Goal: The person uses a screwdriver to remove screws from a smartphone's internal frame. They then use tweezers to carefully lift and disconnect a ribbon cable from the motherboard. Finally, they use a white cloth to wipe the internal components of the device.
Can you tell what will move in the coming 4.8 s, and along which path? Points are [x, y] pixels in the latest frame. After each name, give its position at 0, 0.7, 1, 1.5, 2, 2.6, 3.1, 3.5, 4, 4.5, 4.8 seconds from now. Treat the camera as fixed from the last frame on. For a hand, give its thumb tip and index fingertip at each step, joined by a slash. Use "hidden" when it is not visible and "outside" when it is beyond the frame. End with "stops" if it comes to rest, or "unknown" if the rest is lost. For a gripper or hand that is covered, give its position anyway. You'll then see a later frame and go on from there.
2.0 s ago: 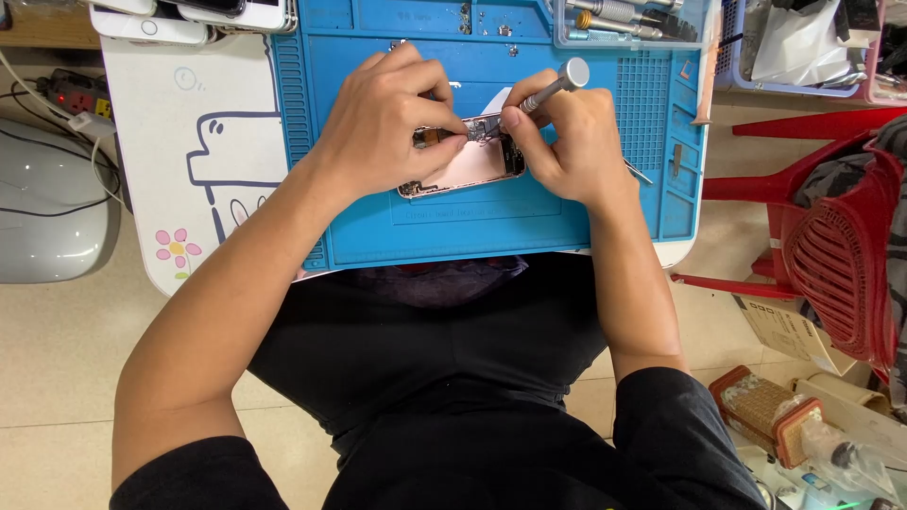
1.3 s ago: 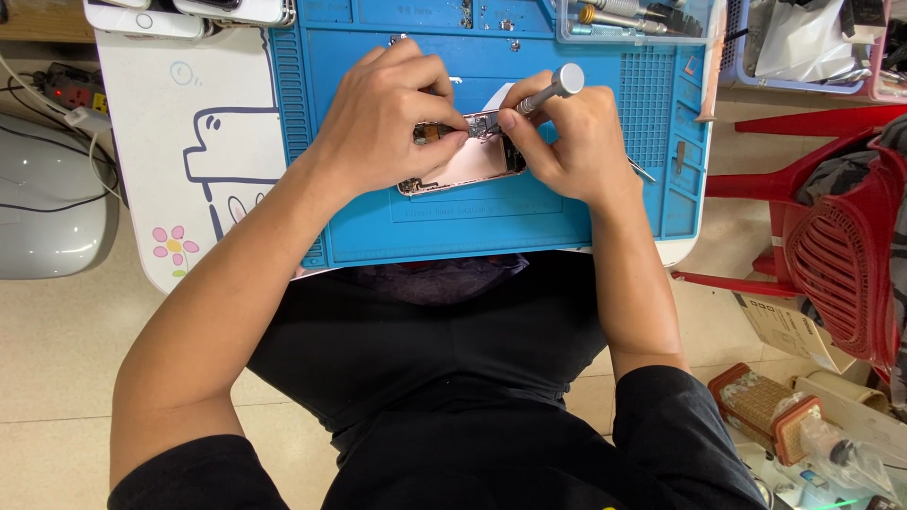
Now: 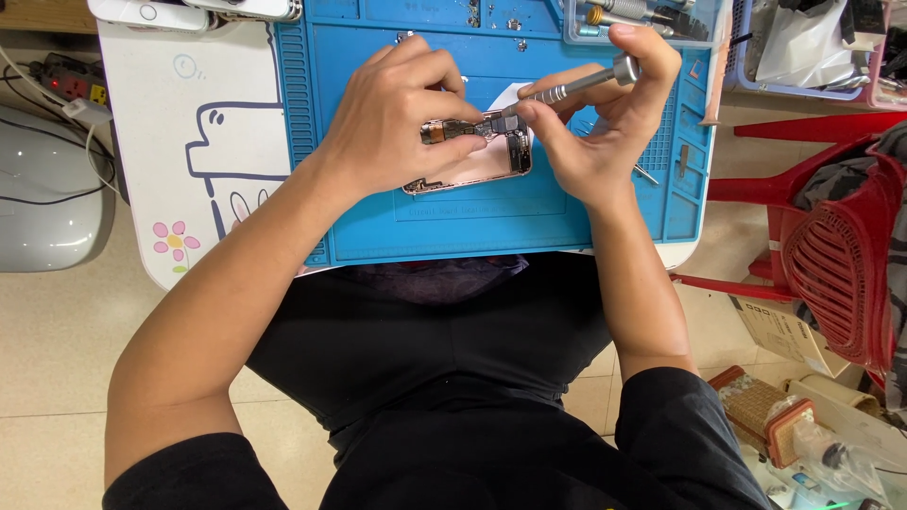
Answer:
silver precision screwdriver: [565, 89] [568, 90] [570, 91] [573, 92] [573, 96] [593, 82] [581, 88] stops
left hand: [485, 140]/[480, 119] [484, 126]/[480, 121] [478, 116]/[477, 118] [476, 118]/[481, 120] [475, 117]/[482, 117] [481, 109]/[485, 109] [482, 112]/[479, 116] [478, 114]/[478, 116] [478, 114]/[479, 114] stops
right hand: [526, 91]/[614, 40] [530, 91]/[613, 52] [529, 92]/[615, 53] [530, 91]/[620, 53] [532, 95]/[620, 61] [556, 74]/[658, 35] [543, 82]/[636, 45] stops

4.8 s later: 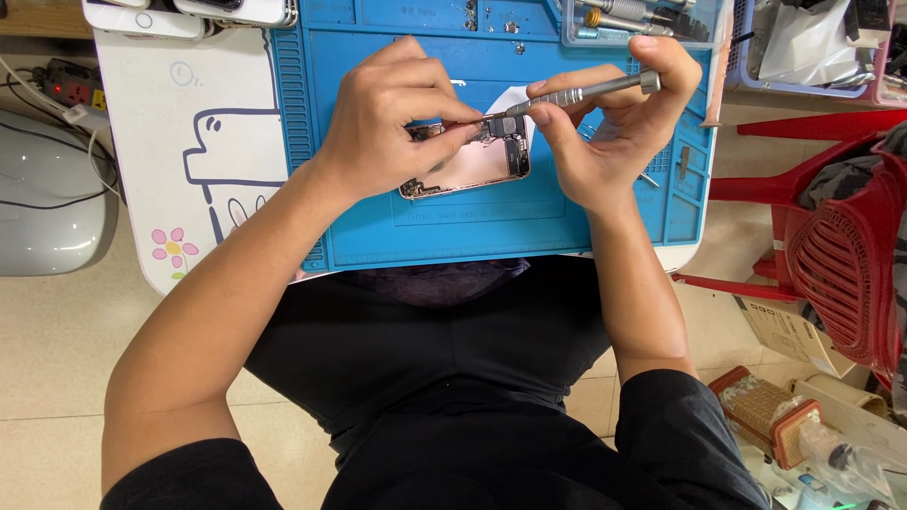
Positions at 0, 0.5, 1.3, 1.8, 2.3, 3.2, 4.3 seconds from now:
silver precision screwdriver: [578, 95] [575, 94] [580, 94] [578, 95] [576, 98] [545, 109] [530, 115]
right hand: [538, 92]/[630, 50] [535, 92]/[626, 54] [541, 90]/[634, 51] [539, 90]/[632, 51] [539, 93]/[632, 54] [518, 110]/[559, 71] [543, 109]/[541, 77]

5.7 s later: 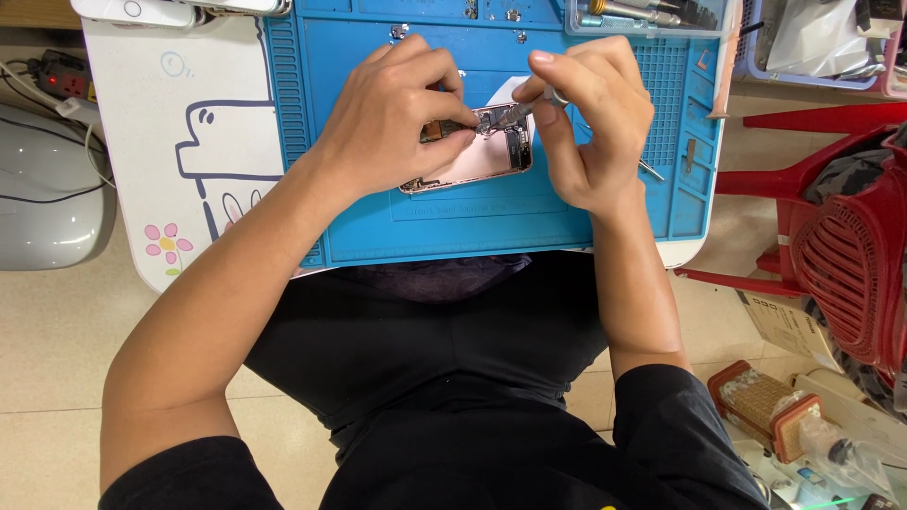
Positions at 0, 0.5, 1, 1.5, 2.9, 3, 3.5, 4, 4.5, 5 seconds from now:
silver precision screwdriver: [524, 109] [525, 114] [521, 115] [527, 106] [532, 101] [541, 97] [643, 24] outside outside hidden
left hand: [472, 129]/[473, 123] [471, 130]/[472, 122] [472, 129]/[473, 123] [472, 129]/[472, 123] [469, 125]/[474, 118] [466, 128]/[481, 111] [484, 132]/[486, 141] [469, 131]/[478, 123] [470, 126]/[482, 111] [471, 130]/[482, 120]
right hand: [548, 94]/[533, 62] [538, 99]/[536, 79] [532, 102]/[533, 72] [539, 95]/[537, 58] [557, 79]/[558, 35] [568, 76]/[566, 40] outside outside outside outside

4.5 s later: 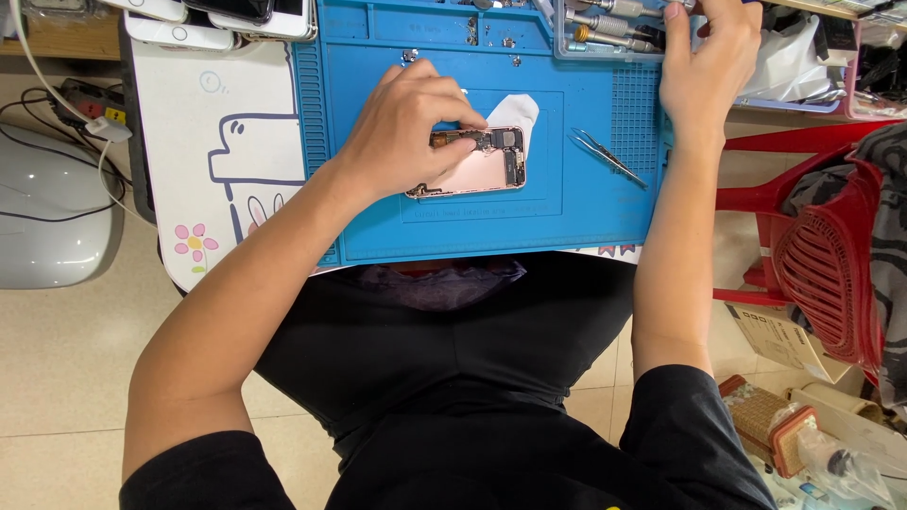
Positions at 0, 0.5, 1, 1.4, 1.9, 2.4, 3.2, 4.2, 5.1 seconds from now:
opened rose-gold smartphone: [463, 162] [463, 165] [465, 166] [467, 169] [474, 169] [486, 165] [484, 169] [484, 171] [481, 161]
small white cloth: [514, 113] [514, 113] [514, 113] [514, 113] [501, 121] [503, 128] [508, 140] [512, 131] [512, 131]
left hand: [472, 140]/[483, 127] [473, 143]/[482, 134] [479, 153]/[471, 130] [478, 154]/[471, 131] [468, 159]/[479, 145] [483, 156]/[491, 150] [483, 163]/[494, 158] [488, 170]/[501, 157] [484, 154]/[499, 144]
right hand: [681, 5]/[680, 6] outside/[685, 0] [513, 137]/[518, 116] [480, 148]/[488, 134] [492, 153]/[499, 143] [494, 154]/[495, 142] [495, 161]/[507, 157] [498, 167]/[515, 162] [503, 149]/[506, 160]

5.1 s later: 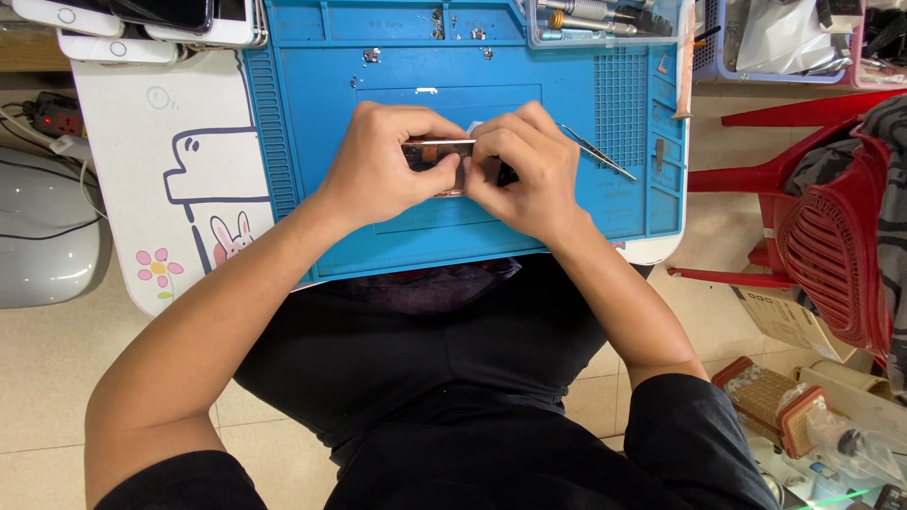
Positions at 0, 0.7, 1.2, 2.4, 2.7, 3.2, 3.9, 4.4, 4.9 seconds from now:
left hand: [456, 158]/[470, 146] [444, 147]/[462, 128] [440, 141]/[463, 124] [449, 146]/[462, 124] [449, 142]/[462, 120] [450, 141]/[462, 123] stops
right hand: [476, 151]/[478, 163] [453, 166]/[454, 146] [469, 147]/[455, 145] [473, 147]/[461, 146] [482, 144]/[460, 144] [477, 137]/[459, 144] [453, 154]/[460, 146] [450, 168]/[461, 150] [454, 158]/[457, 151]

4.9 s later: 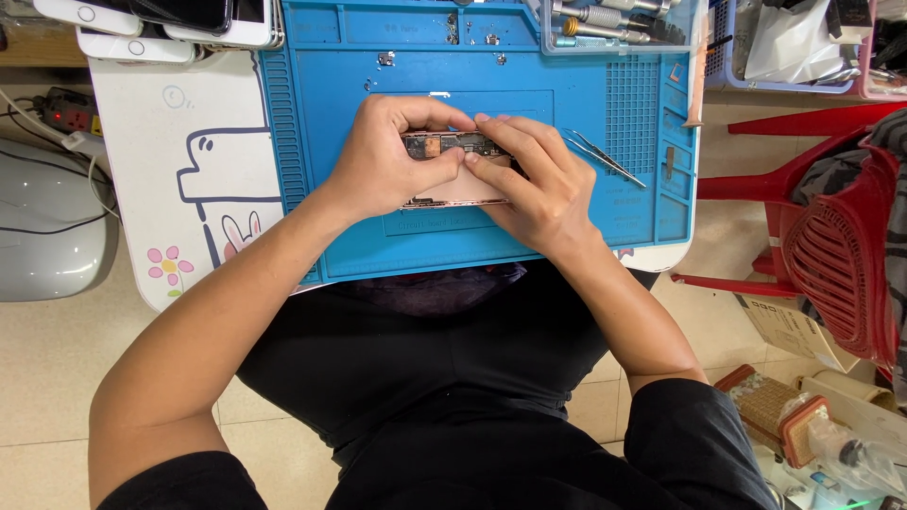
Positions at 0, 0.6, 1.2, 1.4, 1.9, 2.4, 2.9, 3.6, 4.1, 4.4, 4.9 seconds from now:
opened rose-gold smartphone: [458, 169] [469, 176] [471, 183] stops
left hand: [461, 150]/[476, 131] [469, 173]/[486, 151] [478, 175]/[461, 174] [479, 174]/[456, 174] [473, 176]/[463, 169] [474, 177]/[461, 170] [473, 177]/[456, 166] [475, 176]/[461, 164] [475, 174]/[461, 167] [471, 175]/[463, 165] [472, 183]/[474, 167]
right hand: [466, 162]/[469, 154] [479, 164]/[482, 141] [479, 171]/[482, 172] stops

